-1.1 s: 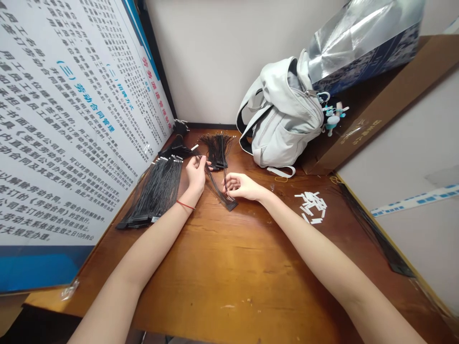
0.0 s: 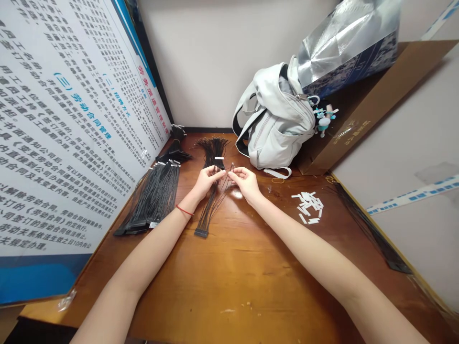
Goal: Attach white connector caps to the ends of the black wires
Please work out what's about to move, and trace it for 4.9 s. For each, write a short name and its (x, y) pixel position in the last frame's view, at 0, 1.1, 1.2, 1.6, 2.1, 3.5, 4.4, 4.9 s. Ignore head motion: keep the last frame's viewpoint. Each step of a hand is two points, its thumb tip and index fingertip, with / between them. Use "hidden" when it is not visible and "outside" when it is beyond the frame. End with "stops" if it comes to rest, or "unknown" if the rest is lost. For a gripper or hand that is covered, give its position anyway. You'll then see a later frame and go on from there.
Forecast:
black wire harness with connectors: (210, 204) (216, 208) (216, 208) (217, 207) (219, 211) (223, 215) (225, 214) (227, 215)
left hand: (227, 172)/(221, 177) (231, 178)/(224, 179) (232, 180)/(225, 180) (226, 171)/(223, 164) (227, 172)/(224, 166) (229, 173)/(225, 169) stops

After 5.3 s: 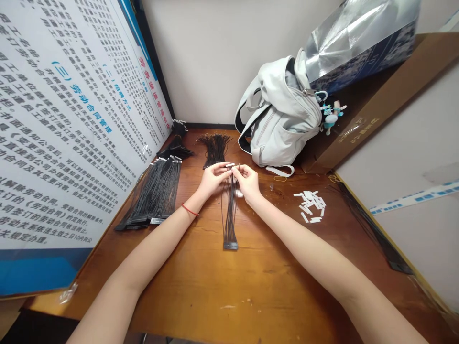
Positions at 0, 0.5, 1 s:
black wire harness with connectors: (231, 210) (219, 191) (205, 192)
left hand: (233, 173)/(232, 165) (212, 157)/(209, 161) (195, 154)/(195, 160)
right hand: (231, 168)/(233, 170) (226, 175)/(227, 175) (214, 202)/(219, 206)

